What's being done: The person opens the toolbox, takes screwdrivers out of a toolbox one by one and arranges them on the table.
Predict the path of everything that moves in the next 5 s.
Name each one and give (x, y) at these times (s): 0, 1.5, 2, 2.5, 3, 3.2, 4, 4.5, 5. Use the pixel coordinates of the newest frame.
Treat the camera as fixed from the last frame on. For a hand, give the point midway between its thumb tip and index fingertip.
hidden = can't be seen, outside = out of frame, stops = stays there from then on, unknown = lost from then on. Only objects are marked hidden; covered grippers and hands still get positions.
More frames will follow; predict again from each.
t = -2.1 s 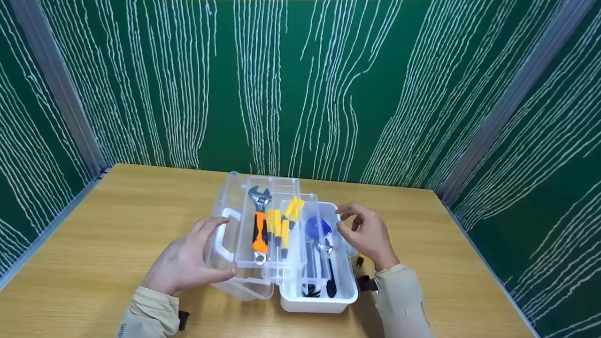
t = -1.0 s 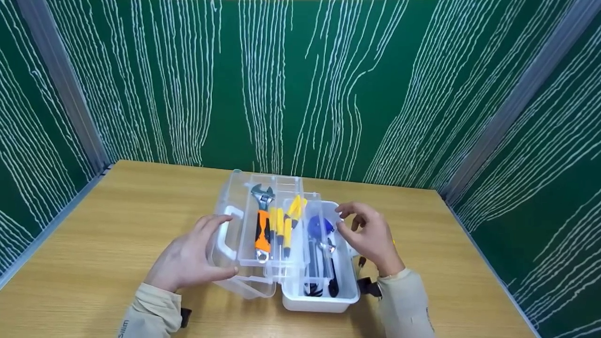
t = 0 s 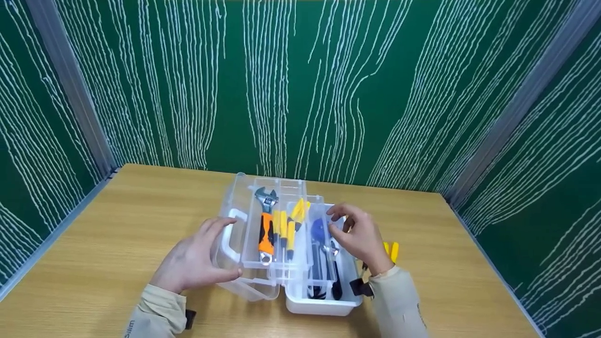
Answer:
yellow-handled screwdriver: (300, 220) (301, 220) (304, 220) (301, 219) (302, 221) (304, 221) (311, 227) stops
right hand: (340, 217) (314, 223) (312, 224) (314, 224) (314, 228) (315, 229) (320, 231) stops

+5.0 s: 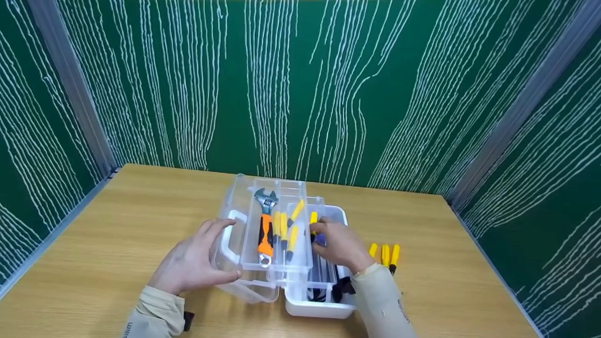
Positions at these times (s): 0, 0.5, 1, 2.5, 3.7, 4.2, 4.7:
yellow-handled screwdriver: (313, 231) (314, 231) (314, 233) (316, 234) (317, 231) (325, 224) (341, 221)
right hand: (320, 237) (323, 235) (321, 237) (322, 242) (326, 237) (334, 231) (351, 228)

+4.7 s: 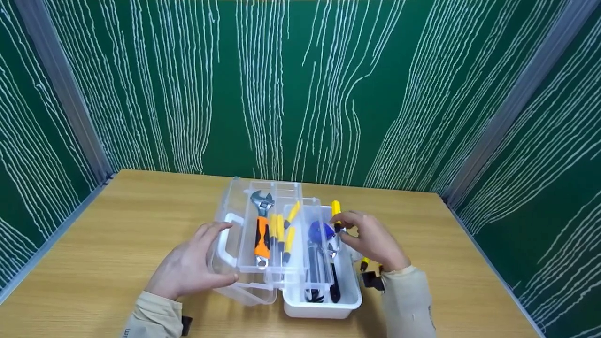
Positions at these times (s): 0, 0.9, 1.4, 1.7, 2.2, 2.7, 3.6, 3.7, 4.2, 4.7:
yellow-handled screwdriver: (337, 222) (358, 220) (368, 224) (371, 227) (374, 231) (373, 236) (371, 249) (371, 250) hidden hidden
right hand: (346, 228) (370, 224) (377, 228) (379, 231) (383, 234) (381, 241) (376, 252) (375, 253) (372, 254) (370, 256)

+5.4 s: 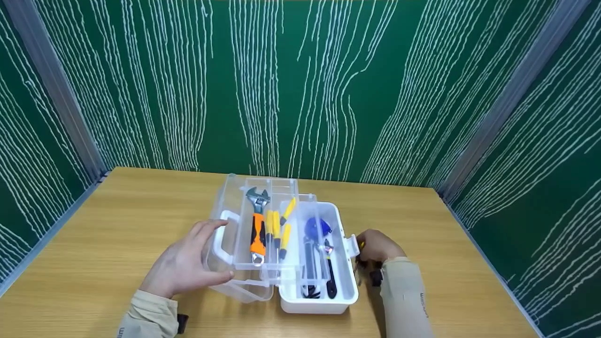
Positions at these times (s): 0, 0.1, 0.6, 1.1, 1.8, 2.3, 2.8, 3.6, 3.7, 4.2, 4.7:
right hand: (369, 254) (371, 254) (369, 249) (372, 236) (367, 229) (365, 223) (361, 215) (345, 216) (341, 218) (332, 224) (321, 232)

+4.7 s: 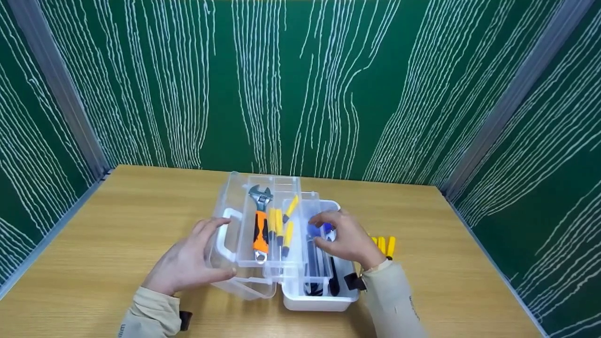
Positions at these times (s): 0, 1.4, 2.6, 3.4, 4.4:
yellow-handled screwdriver: (286, 245) (286, 246) (292, 245) (298, 246) (302, 243)
right hand: (323, 229) (307, 237) (312, 237) (310, 241) (313, 245)

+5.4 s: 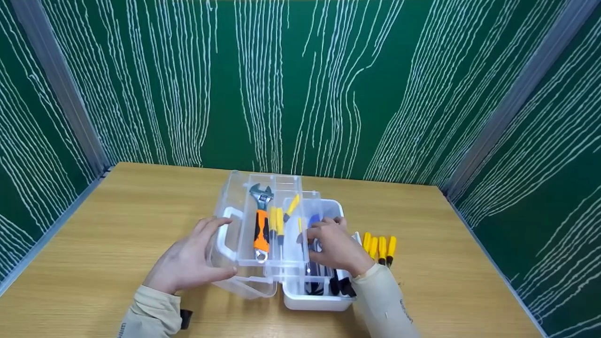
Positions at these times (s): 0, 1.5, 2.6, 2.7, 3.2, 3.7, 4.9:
yellow-handled screwdriver: (303, 239) (313, 231) (365, 215) (370, 215) (391, 218) (403, 227) (398, 256)
right hand: (312, 245) (319, 238) (372, 219) (378, 219) (398, 220) (410, 226) (407, 256)

